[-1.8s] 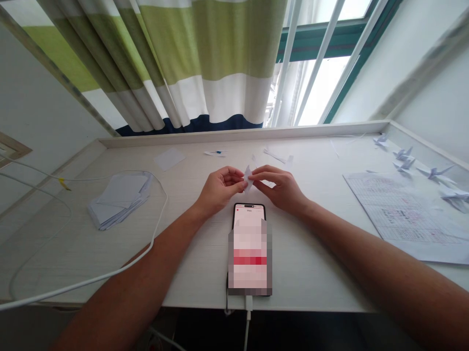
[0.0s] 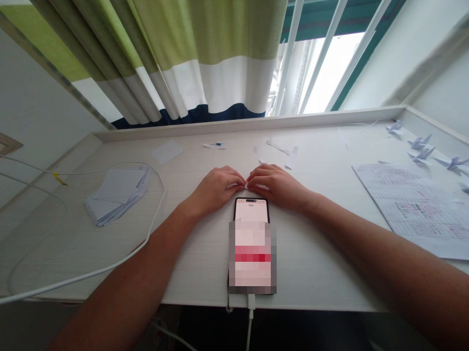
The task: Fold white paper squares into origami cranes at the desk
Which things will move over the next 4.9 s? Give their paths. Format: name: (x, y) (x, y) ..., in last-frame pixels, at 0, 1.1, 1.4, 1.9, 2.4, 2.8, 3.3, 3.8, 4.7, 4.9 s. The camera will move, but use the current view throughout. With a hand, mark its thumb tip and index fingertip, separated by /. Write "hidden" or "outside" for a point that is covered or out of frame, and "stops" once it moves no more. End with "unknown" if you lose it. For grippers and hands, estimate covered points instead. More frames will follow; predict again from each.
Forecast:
partly folded white paper crane: (245, 186) (247, 183) (247, 184) (247, 183) (244, 183) (245, 182) (246, 180) (248, 166) stops
left hand: (245, 186)/(248, 190) (245, 183)/(245, 186) (245, 183)/(245, 185) (246, 185)/(244, 186) (243, 179)/(240, 178) (246, 185)/(243, 180) (242, 180)/(242, 174) (252, 171)/(244, 169) (256, 172)/(247, 172) (257, 174)/(250, 172)
right hand: (250, 187)/(246, 192) (250, 181)/(248, 181) (250, 182)/(248, 181) (252, 180)/(248, 180) (251, 183)/(247, 182) (252, 183)/(245, 182) (249, 182)/(245, 181) (253, 169)/(256, 168) (252, 173)/(254, 172) (252, 172)/(252, 173)

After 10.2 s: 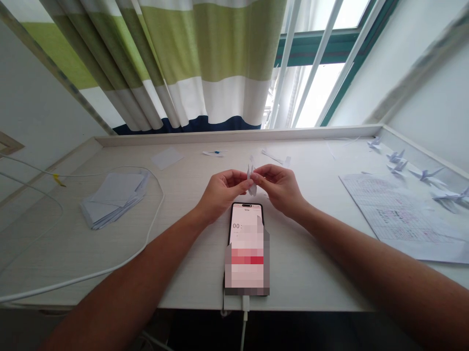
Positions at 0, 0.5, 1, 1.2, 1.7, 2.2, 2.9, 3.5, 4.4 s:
left hand: (258, 183)/(250, 179) (253, 181)/(246, 182) (254, 182)/(252, 182) (252, 183)/(250, 182) (249, 180)/(247, 180) (248, 181)/(246, 181) (251, 179)/(249, 180) (254, 185)/(251, 184) (252, 188)/(249, 187)

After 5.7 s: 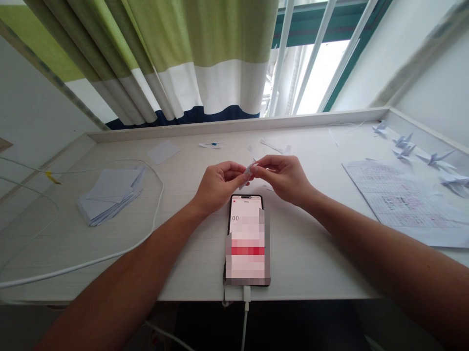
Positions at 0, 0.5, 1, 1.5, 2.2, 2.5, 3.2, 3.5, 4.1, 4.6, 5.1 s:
partly folded white paper crane: (249, 173) (250, 172) (248, 176) (248, 179) (249, 181) (249, 182) (250, 182) (252, 182) (249, 179) (249, 177) (250, 173)
left hand: (256, 174)/(249, 173) (257, 175)/(249, 173) (257, 177)/(250, 176) (251, 182)/(247, 180) (250, 185)/(247, 182) (250, 187)/(249, 185) (253, 187)/(249, 186) (254, 187)/(251, 185) (257, 181)/(249, 178) stops
right hand: (248, 167)/(251, 172) (261, 151)/(262, 157) (252, 170)/(254, 169) (252, 174)/(255, 175) (253, 180)/(255, 178) (255, 182)/(256, 181) (255, 182)/(257, 181) (256, 179)/(259, 182) (247, 176)/(250, 180) (249, 172)/(253, 179) (254, 162)/(256, 173)

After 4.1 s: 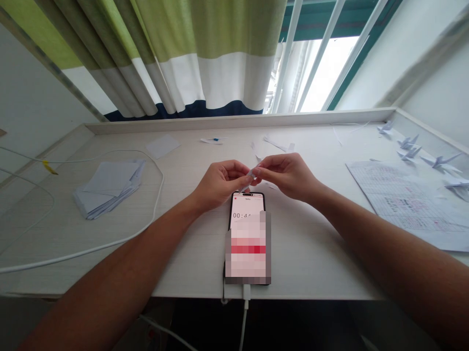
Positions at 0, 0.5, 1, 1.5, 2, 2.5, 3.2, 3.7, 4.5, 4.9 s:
partly folded white paper crane: (251, 176) (252, 174) (253, 170) (251, 169) (253, 173) (251, 173) (244, 169) (246, 169) (248, 173) (252, 174)
left hand: (260, 178)/(251, 175) (260, 176)/(252, 174) (260, 176)/(252, 174) (259, 173)/(249, 172) (261, 179)/(252, 174) (259, 175)/(250, 173) (249, 165)/(239, 159) (251, 166)/(244, 167) (252, 167)/(246, 172) (254, 167)/(251, 170)
right hand: (250, 173)/(253, 177) (253, 168)/(256, 176) (258, 159)/(259, 170) (253, 165)/(254, 175) (252, 170)/(259, 178) (254, 167)/(256, 169) (254, 176)/(242, 175) (252, 181)/(246, 179) (252, 180)/(249, 181) (253, 167)/(257, 173)

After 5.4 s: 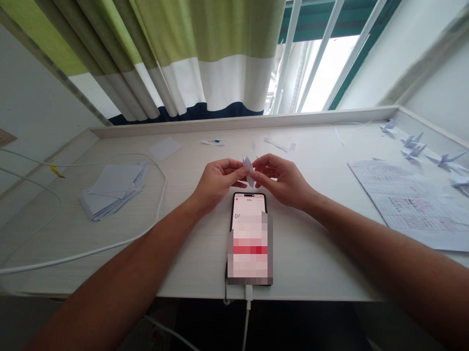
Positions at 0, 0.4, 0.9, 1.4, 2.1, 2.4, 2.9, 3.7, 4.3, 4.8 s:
partly folded white paper crane: (248, 172) (248, 168) (247, 163) (243, 160) (245, 173) (246, 171) (247, 171) (250, 168) (249, 169) (253, 166)
left hand: (255, 167)/(248, 169) (257, 166)/(249, 167) (251, 162)/(245, 164) (250, 159)/(247, 157) (248, 162)/(249, 169) (252, 161)/(250, 166) (254, 166)/(256, 169) (257, 167)/(252, 169) (257, 166)/(244, 167) (257, 169)/(244, 170)
right hand: (247, 173)/(253, 170) (245, 177)/(250, 172) (249, 174)/(245, 169) (251, 171)/(236, 155) (250, 177)/(237, 168) (252, 176)/(239, 168) (252, 177)/(244, 176) (249, 172)/(256, 169) (246, 171)/(249, 172) (251, 163)/(257, 172)

